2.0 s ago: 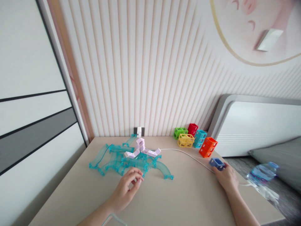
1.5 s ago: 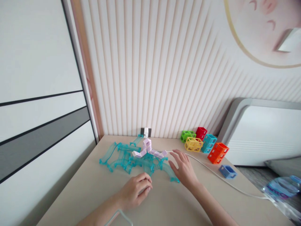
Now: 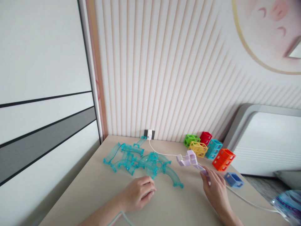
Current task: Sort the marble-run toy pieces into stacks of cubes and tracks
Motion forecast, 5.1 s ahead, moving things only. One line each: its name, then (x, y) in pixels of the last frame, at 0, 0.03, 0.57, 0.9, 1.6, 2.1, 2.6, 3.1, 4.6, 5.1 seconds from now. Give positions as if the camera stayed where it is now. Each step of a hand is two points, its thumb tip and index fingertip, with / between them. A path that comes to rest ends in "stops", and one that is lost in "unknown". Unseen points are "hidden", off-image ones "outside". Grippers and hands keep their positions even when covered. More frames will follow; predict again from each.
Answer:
purple and white snake puzzle: (191, 160) (190, 160) (153, 170) (152, 152) (144, 186) (145, 183) stops
left hand: (151, 193)/(156, 193) (151, 192)/(157, 190) (145, 180)/(144, 169) (142, 152)/(140, 151) (130, 199)/(132, 187) (130, 165)/(132, 161) (123, 149)/(127, 144) (121, 150)/(125, 146) (123, 149)/(126, 148) (127, 152)/(130, 151)
right hand: (201, 173)/(201, 167) (201, 174)/(200, 167) (165, 187)/(162, 180) (155, 166)/(157, 151) (146, 200)/(150, 200) (154, 172)/(151, 165) (155, 168)/(154, 165) (159, 163)/(159, 163) (163, 162)/(163, 158) (164, 162)/(166, 160)

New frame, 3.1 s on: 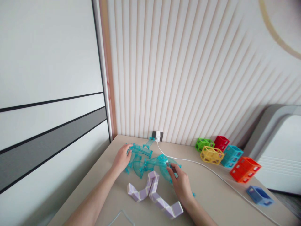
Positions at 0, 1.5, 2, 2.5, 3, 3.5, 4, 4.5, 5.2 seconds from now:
teal straight track: (141, 150) (141, 146) (142, 149) (144, 152) (145, 152) (142, 144) (147, 155) (148, 157) (147, 159)
left hand: (129, 150)/(133, 146) (131, 149)/(134, 149) (135, 152)/(138, 152) (138, 154)/(141, 154) (139, 155)/(142, 155) (132, 151)/(133, 149) (137, 156)/(141, 155) (139, 158)/(143, 157) (140, 157)/(144, 157)
right hand: (168, 167)/(167, 166) (172, 166)/(172, 162) (174, 166)/(175, 164) (174, 164)/(177, 164) (174, 165)/(177, 164) (174, 166)/(176, 166) (175, 164)/(179, 164) stops

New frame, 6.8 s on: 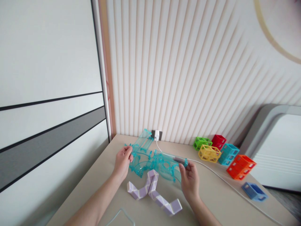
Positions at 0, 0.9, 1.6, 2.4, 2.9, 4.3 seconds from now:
teal straight track: (140, 141) (154, 164) (159, 161) (159, 161) (160, 164) (157, 158)
teal straight track: (172, 159) (162, 161) (161, 159) (161, 159) (161, 162) (158, 156)
left hand: (133, 146)/(131, 150) (143, 155)/(143, 160) (147, 167)/(148, 154) (147, 170)/(150, 152) (148, 175)/(150, 158) (147, 161)/(145, 152)
right hand: (180, 164)/(181, 162) (170, 167)/(170, 168) (172, 163)/(172, 169) (173, 162)/(171, 170) (172, 162)/(173, 171) (172, 162)/(170, 169)

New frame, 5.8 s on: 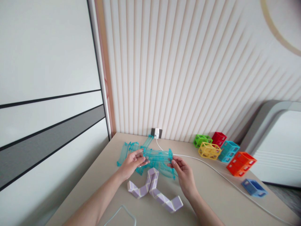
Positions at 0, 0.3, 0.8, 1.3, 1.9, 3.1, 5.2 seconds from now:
teal straight track: (157, 154) (157, 155) (157, 154) (158, 156) (158, 156) (161, 157) (180, 144)
teal straight track: (158, 153) (159, 154) (159, 153) (159, 154) (159, 155) (162, 156) (180, 143)
left hand: (146, 157)/(145, 151) (146, 157)/(145, 151) (145, 157)/(145, 150) (146, 158)/(146, 151) (146, 159)/(147, 151) (150, 160)/(151, 149) (173, 144)/(171, 140)
right hand: (173, 161)/(172, 159) (173, 161)/(172, 159) (173, 162)/(173, 158) (170, 164)/(171, 153) (172, 163)/(171, 154) (177, 156)/(174, 152) (189, 148)/(187, 148)

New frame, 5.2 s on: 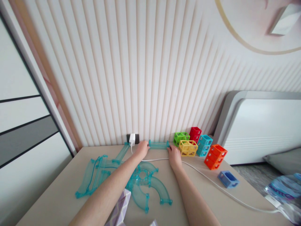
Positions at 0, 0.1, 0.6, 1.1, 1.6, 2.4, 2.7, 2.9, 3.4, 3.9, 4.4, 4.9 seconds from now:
left hand: (151, 148)/(150, 144) (151, 148)/(150, 144) (151, 148)/(150, 145) (152, 148)/(150, 145) (152, 148)/(150, 144) (114, 159)/(119, 155) (112, 163)/(119, 160) (113, 164)/(117, 163) (88, 165)/(94, 161) (89, 171)/(89, 163) (88, 167)/(93, 161) (105, 182)/(109, 177)
right hand: (169, 148)/(167, 149) (169, 148)/(167, 150) (169, 148)/(167, 151) (166, 148)/(169, 147) (166, 148)/(169, 145) (169, 151)/(165, 148) (166, 162)/(162, 162) (166, 161)/(161, 161) (166, 162)/(162, 161) (166, 163)/(162, 161) (165, 163)/(160, 163) (162, 165)/(158, 165)

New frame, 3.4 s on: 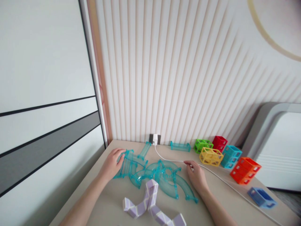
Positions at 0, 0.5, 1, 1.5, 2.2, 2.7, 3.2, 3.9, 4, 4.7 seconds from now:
teal straight track: (127, 163) (127, 163) (127, 163) (127, 163) (127, 160) (129, 159) (133, 156) (128, 157) (129, 157) (136, 156)
left hand: (124, 154)/(127, 151) (120, 160)/(120, 153) (124, 156)/(125, 152) (137, 170)/(138, 167) (130, 164)/(131, 154) (131, 167)/(132, 154) (131, 164)/(132, 151) (130, 161)/(133, 151) (129, 160)/(131, 149) (132, 162)/(134, 153)

